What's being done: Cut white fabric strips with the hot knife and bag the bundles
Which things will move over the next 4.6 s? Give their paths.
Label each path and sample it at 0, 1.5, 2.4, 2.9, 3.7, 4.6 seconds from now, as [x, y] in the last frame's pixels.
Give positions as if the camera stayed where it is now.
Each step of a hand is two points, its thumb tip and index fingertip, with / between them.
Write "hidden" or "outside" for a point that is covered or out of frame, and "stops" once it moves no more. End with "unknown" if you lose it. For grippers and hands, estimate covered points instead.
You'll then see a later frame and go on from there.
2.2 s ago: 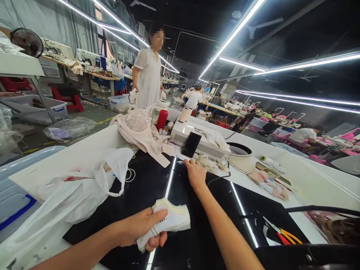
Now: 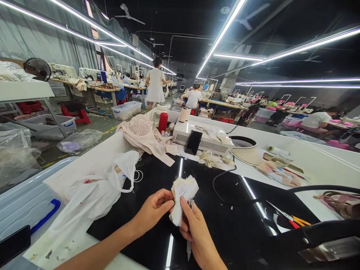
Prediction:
bundle of white fabric pieces with paper label: [182, 197] [191, 199] [179, 203] [185, 210] [187, 213] [187, 210]
clear ballpoint pen: [190, 232] [191, 238] [191, 240] [199, 254] [182, 262] [200, 260]
left hand: [176, 202]/[176, 202] [162, 201]/[173, 200] [168, 222]/[157, 222] [173, 211]/[157, 207] [171, 214]/[176, 210] [169, 221]/[161, 227]
right hand: [181, 196]/[177, 204] [188, 201]/[182, 208] [173, 221]/[169, 211] [179, 209]/[177, 217] [178, 213]/[174, 214] [179, 225]/[177, 224]

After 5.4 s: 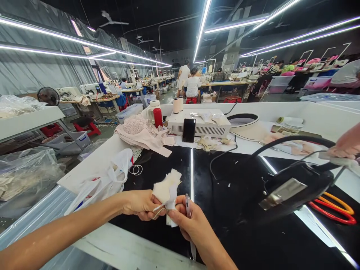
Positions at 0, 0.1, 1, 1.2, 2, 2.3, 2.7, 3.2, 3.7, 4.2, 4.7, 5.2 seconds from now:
bundle of white fabric pieces with paper label: [168, 194] [167, 195] [176, 189] [176, 191] [177, 193] [178, 194] [183, 203] [184, 209] [189, 219] [177, 207] [186, 206] [185, 212]
clear ballpoint pen: [191, 227] [190, 228] [183, 201] [183, 201] [189, 213] [192, 216] [205, 217] [196, 228] [208, 235] [223, 244] [213, 199] [216, 204]
left hand: [169, 216]/[158, 214] [169, 216]/[158, 215] [178, 197]/[177, 207] [176, 200]/[175, 205] [179, 200]/[180, 206] [179, 199]/[180, 201] [181, 210]/[183, 214] [183, 219]/[185, 226] [188, 232]/[186, 223] [181, 202]/[179, 202] [189, 202]/[184, 203] [187, 202]/[181, 208]
right hand: [167, 209]/[170, 208] [167, 210]/[170, 209] [182, 202]/[178, 199] [181, 202]/[178, 202] [176, 210]/[177, 218] [177, 211]/[177, 218] [186, 213]/[191, 224] [179, 220]/[182, 231] unknown

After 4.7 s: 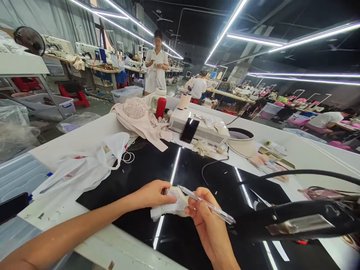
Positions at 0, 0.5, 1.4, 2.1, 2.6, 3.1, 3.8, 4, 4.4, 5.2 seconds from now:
bundle of white fabric pieces with paper label: [172, 203] [170, 209] [170, 209] [170, 209] [170, 209] [170, 209] [175, 196] [180, 189] [181, 196] [175, 183]
clear ballpoint pen: [206, 205] [203, 207] [203, 213] [203, 214] [205, 213] [203, 214] [203, 220] [196, 214] [203, 211] [184, 213]
left hand: [176, 200]/[170, 200] [174, 199]/[166, 204] [173, 197]/[162, 200] [172, 197]/[162, 200] [172, 197]/[162, 200] [172, 197]/[162, 200] [170, 191]/[172, 193] [170, 189]/[176, 188] [173, 205]/[177, 193] [169, 180]/[168, 184]
right hand: [200, 194]/[195, 198] [179, 192]/[180, 201] [178, 192]/[181, 205] [177, 193]/[181, 205] [180, 192]/[183, 206] [179, 193]/[182, 205] [189, 195]/[187, 194] [192, 195]/[194, 188] [204, 193]/[202, 185] [185, 202]/[178, 207]

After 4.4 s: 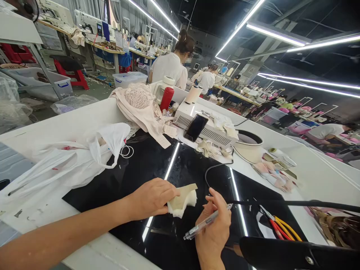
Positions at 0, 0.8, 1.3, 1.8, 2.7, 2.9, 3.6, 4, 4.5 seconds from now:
bundle of white fabric pieces with paper label: [182, 200] [174, 187] [171, 184] [171, 183] [171, 183] [170, 183] [167, 176] [176, 172] [172, 176]
clear ballpoint pen: [207, 222] [186, 220] [189, 227] [192, 213] [190, 199] [188, 197] [189, 143] [186, 140] [187, 144]
left hand: [172, 208]/[178, 197] [170, 181]/[168, 185] [169, 177]/[167, 181] [170, 177]/[166, 181] [169, 177]/[166, 181] [169, 177]/[166, 181] [166, 170]/[163, 175] [165, 169]/[162, 173] [164, 164]/[161, 168]
right hand: [209, 201]/[207, 191] [187, 208]/[178, 212] [186, 219]/[178, 224] [199, 206]/[187, 202] [192, 203]/[187, 199] [189, 201]/[182, 197] [196, 141]/[198, 141] [188, 137]/[191, 136] [172, 156]/[170, 157]

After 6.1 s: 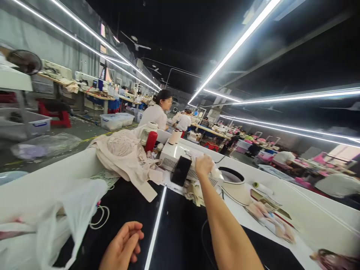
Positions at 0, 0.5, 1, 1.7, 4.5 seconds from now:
bundle of white fabric pieces with paper label: [210, 169] [185, 173] stops
white plastic bag: [51, 229] [51, 229] [51, 229] [48, 238] outside
left hand: [141, 232]/[139, 229] [143, 240]/[147, 231] [153, 260]/[159, 254] outside outside/[22, 251]
right hand: [196, 152]/[200, 151] [136, 173]/[137, 175] [62, 229]/[65, 207] [72, 222]/[57, 221] [20, 242]/[28, 258]

